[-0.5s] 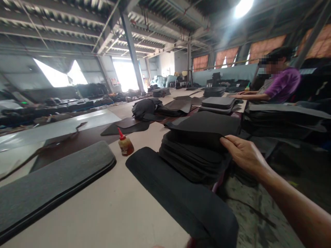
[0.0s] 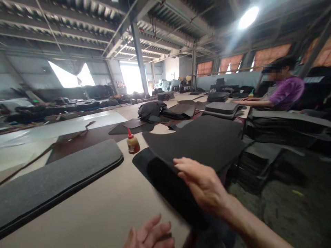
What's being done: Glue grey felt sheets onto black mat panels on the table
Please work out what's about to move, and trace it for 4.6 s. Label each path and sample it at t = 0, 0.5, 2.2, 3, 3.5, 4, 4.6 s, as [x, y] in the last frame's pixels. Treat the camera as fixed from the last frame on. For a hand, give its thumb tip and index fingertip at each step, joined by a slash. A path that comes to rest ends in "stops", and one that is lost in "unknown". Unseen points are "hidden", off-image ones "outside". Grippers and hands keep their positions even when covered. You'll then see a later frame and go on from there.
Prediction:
black mat panel: [199, 145] outside outside stops
glue bottle with red nozzle: [133, 144] [133, 144] [133, 144] [102, 185] outside outside outside
right hand: [184, 175]/[176, 173] outside [132, 152]/[137, 144] unknown

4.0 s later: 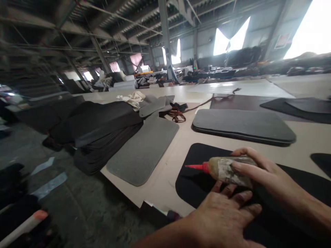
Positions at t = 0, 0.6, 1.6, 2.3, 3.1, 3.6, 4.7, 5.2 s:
glue bottle with red nozzle: [229, 170] [224, 173] [208, 181] [207, 157] [219, 137] [284, 150] outside hidden
left hand: outside/[265, 208] outside/[267, 207] outside/[266, 198] outside/[265, 206] [241, 209]/[241, 189] [238, 203]/[230, 182] [218, 185]/[213, 162] [218, 184]/[213, 160]
right hand: [233, 161]/[232, 157] [224, 164]/[223, 157] [208, 181]/[205, 172] [205, 156]/[205, 151] [218, 133]/[220, 129] [286, 143]/[286, 139] outside unknown

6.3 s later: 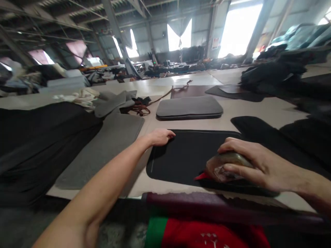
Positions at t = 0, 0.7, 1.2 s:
glue bottle with red nozzle: [226, 167] [170, 156] [229, 128]
right hand: [225, 167]/[220, 159] [168, 156]/[168, 150] [233, 119]/[227, 122]

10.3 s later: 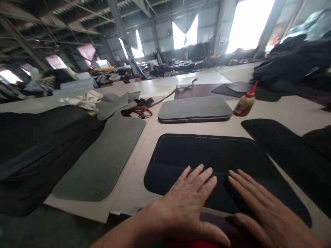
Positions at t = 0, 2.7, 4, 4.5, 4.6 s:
glue bottle with red nozzle: [245, 104] [244, 121] hidden hidden hidden
right hand: [239, 214]/[232, 182] [241, 129]/[247, 118] unknown

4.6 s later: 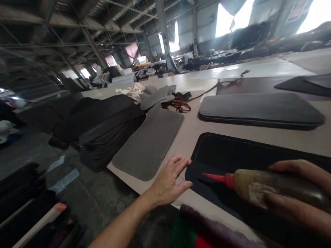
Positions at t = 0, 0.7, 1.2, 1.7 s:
glue bottle with red nozzle: hidden [231, 180] [227, 180] [224, 179]

